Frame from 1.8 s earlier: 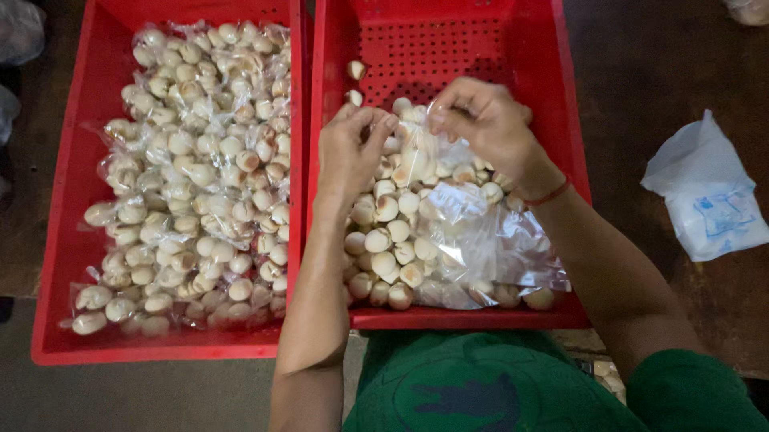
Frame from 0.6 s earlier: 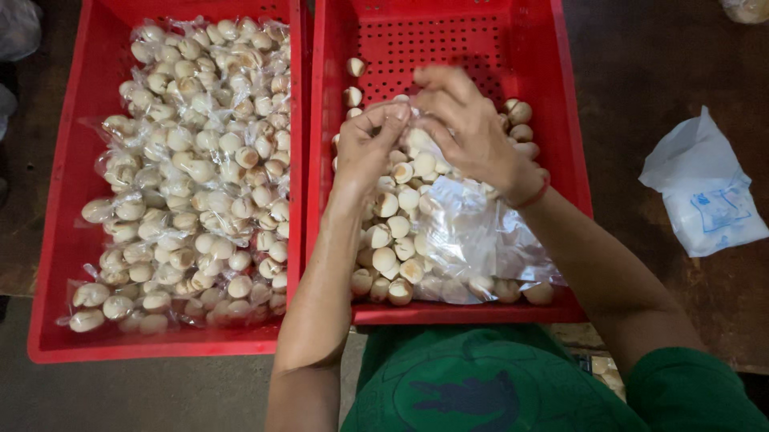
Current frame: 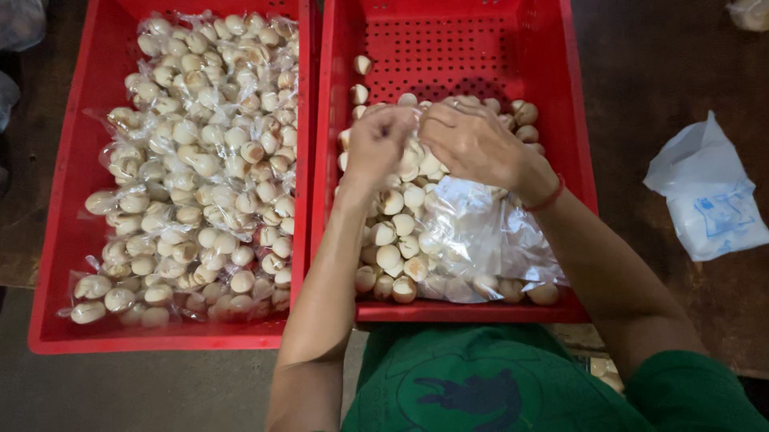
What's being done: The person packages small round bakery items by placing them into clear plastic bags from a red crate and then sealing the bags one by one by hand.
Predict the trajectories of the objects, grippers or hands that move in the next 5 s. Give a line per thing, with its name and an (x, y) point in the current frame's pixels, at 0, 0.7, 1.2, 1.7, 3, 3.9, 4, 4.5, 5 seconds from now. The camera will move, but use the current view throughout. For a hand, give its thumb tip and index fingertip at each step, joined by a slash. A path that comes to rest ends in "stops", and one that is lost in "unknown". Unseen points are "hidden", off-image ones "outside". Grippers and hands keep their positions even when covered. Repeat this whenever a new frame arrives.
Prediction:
clear plastic bag of pastries: (416, 150) (425, 155) (418, 147) (418, 144) (430, 133) (424, 86) (376, 73) hidden hidden
clear plastic bag: hidden hidden hidden hidden hidden (461, 144) (461, 144) (454, 148) (438, 161)
left hand: (408, 114)/(412, 117) (417, 129)/(420, 119) (407, 110)/(405, 118) (409, 111)/(406, 114) (425, 102)/(437, 107) (391, 92)/(405, 91) (427, 111)/(431, 106) (446, 153)/(438, 155) (425, 115)/(413, 132)
right hand: (432, 123)/(425, 127) (429, 124)/(423, 125) (417, 124)/(416, 118) (428, 115)/(422, 108) (433, 115)/(432, 104) (456, 49)/(451, 75) (439, 60)/(432, 84) (464, 149)/(459, 135) (457, 116)/(459, 126)

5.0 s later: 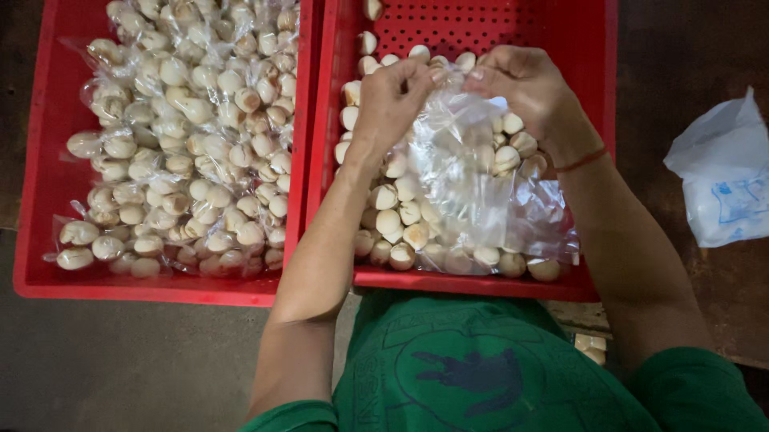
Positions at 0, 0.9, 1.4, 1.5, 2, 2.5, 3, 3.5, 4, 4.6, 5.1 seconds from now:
clear plastic bag: (451, 126) (468, 133) (461, 122) (464, 116) (425, 67) (267, 22) (299, 30) (331, 58) (363, 81) (400, 92) (401, 81)
handful of small round pastries: hidden hidden hidden hidden hidden hidden hidden hidden (432, 87) (445, 100) (412, 100)
left hand: (440, 72)/(425, 91) (458, 89)/(459, 102) (447, 78)/(452, 79) (449, 78)/(452, 79) (387, 43)/(395, 45) (257, 26)/outside (309, 43)/(294, 3) (344, 73)/(312, 20) (415, 98)/(393, 47) (433, 110)/(420, 66) (407, 80)/(392, 25)
right hand: (476, 75)/(476, 88) (480, 69)/(470, 78) (455, 70)/(478, 50) (475, 62)/(486, 36) (462, 27)/(464, 29) (370, 30)/outside (365, 85)/(368, 66) (361, 75)/(365, 71) (422, 62)/(408, 56) (437, 64)/(424, 75) (433, 88)/(428, 60)

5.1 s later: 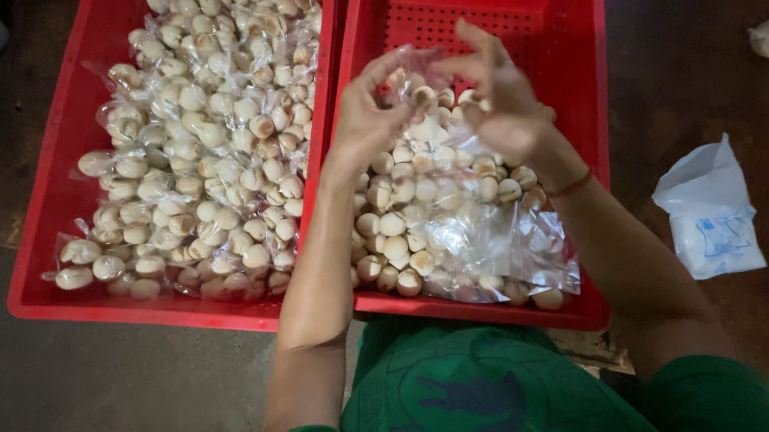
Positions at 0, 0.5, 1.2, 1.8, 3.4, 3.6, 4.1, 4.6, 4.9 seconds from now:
clear plastic bag: (415, 102) (432, 116) (434, 121) (458, 140) (236, 143) hidden hidden hidden hidden
clear plastic bag: hidden (477, 142) (477, 142) (477, 142) (477, 142) (477, 142) (444, 160) (469, 145) (463, 148)
handful of small round pastries: (423, 120) (429, 122) (437, 123) (459, 151) (236, 143) hidden hidden hidden hidden
left hand: (419, 102)/(406, 53) (402, 98)/(403, 88) (414, 97)/(405, 102) (472, 128)/(464, 135) (445, 121)/(436, 120) (447, 123)/(442, 117) (438, 108)/(442, 102) (445, 143)/(441, 110) (428, 108)/(428, 107)
right hand: (444, 109)/(439, 84) (460, 83)/(456, 94) (457, 108)/(453, 109) (462, 100)/(462, 103) (426, 51)/(440, 63) (463, 81)/(473, 89) (454, 152)/(461, 150) (486, 107)/(490, 84) (481, 112)/(484, 81)

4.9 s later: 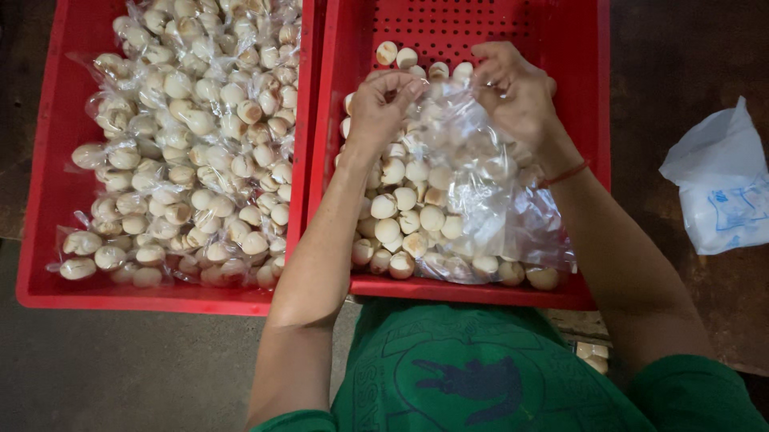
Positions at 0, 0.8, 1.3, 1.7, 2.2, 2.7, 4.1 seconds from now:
clear plastic bag: (454, 122) (454, 102) (403, 84) (391, 72) (389, 50) (400, 64) (364, 75)
left hand: (418, 81)/(419, 79) (452, 93)/(447, 86) (400, 56)/(392, 34) (393, 59)/(362, 27) (370, 49)/(363, 32) (392, 62)/(380, 29) (355, 98)/(352, 59)
right hand: (474, 83)/(476, 49) (462, 74)/(470, 73) (429, 57)/(434, 60) (422, 59)/(429, 57) (419, 48)/(422, 50) (429, 55)/(430, 54) (413, 87)/(407, 70)

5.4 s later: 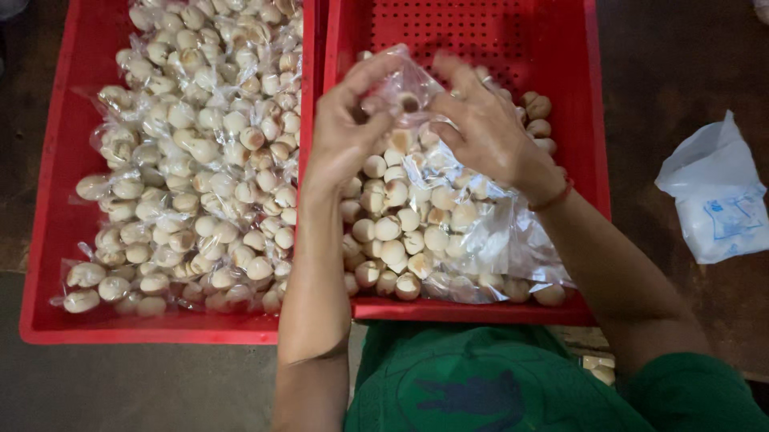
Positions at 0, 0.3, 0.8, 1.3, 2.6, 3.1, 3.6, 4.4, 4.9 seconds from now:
clear plastic bag: (405, 96) (426, 145) (420, 87) (435, 142) (391, 89) (428, 118) (433, 123) (416, 102) hidden
left hand: (397, 120)/(398, 57) (390, 110)/(388, 94) (401, 101)/(409, 107) (428, 118)/(430, 108) (378, 71)/(383, 74) (419, 78)/(428, 101) (436, 83)/(429, 109) (357, 51)/(373, 55) (324, 54)/(334, 47)
right hand: (446, 115)/(425, 98) (442, 101)/(445, 116) (442, 130)/(435, 129) (445, 104)/(435, 102) (475, 95)/(484, 104) (430, 109)/(444, 102) (440, 96)/(444, 93) (433, 68)/(437, 74) (400, 50)/(406, 44)

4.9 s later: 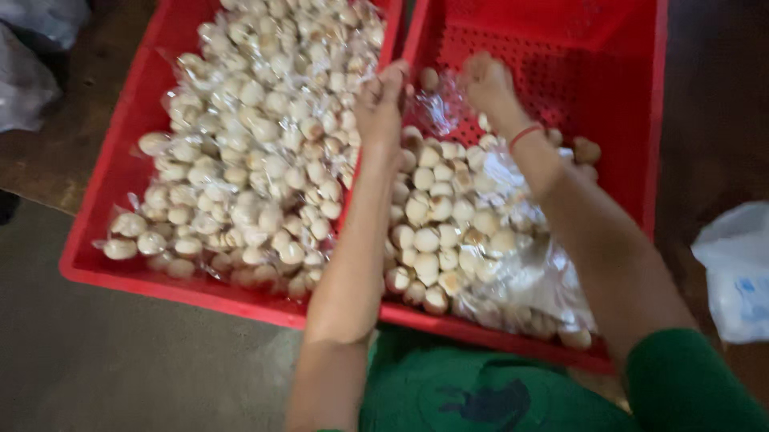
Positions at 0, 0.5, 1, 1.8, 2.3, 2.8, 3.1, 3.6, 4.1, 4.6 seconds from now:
clear plastic bag: (440, 106) (443, 103) (511, 146) (531, 96) (552, 103) (505, 155) (517, 144) stops
left hand: (394, 73)/(403, 68) (426, 85)/(414, 68) (472, 115)/(473, 119) (499, 133)/(485, 88) (460, 113)/(465, 101) (482, 121)/(486, 120) (478, 125)/(481, 119) (479, 122)/(481, 123) (476, 113)/(474, 120) (476, 112)/(475, 113)
right hand: (459, 81)/(465, 77) (463, 95)/(462, 95) (516, 102)/(525, 107) (512, 123)/(502, 120) (578, 83)/(569, 75) (495, 131)/(494, 111) (511, 118)/(504, 118) (508, 122)/(515, 116) (510, 122)/(516, 118) (516, 116)/(520, 106)

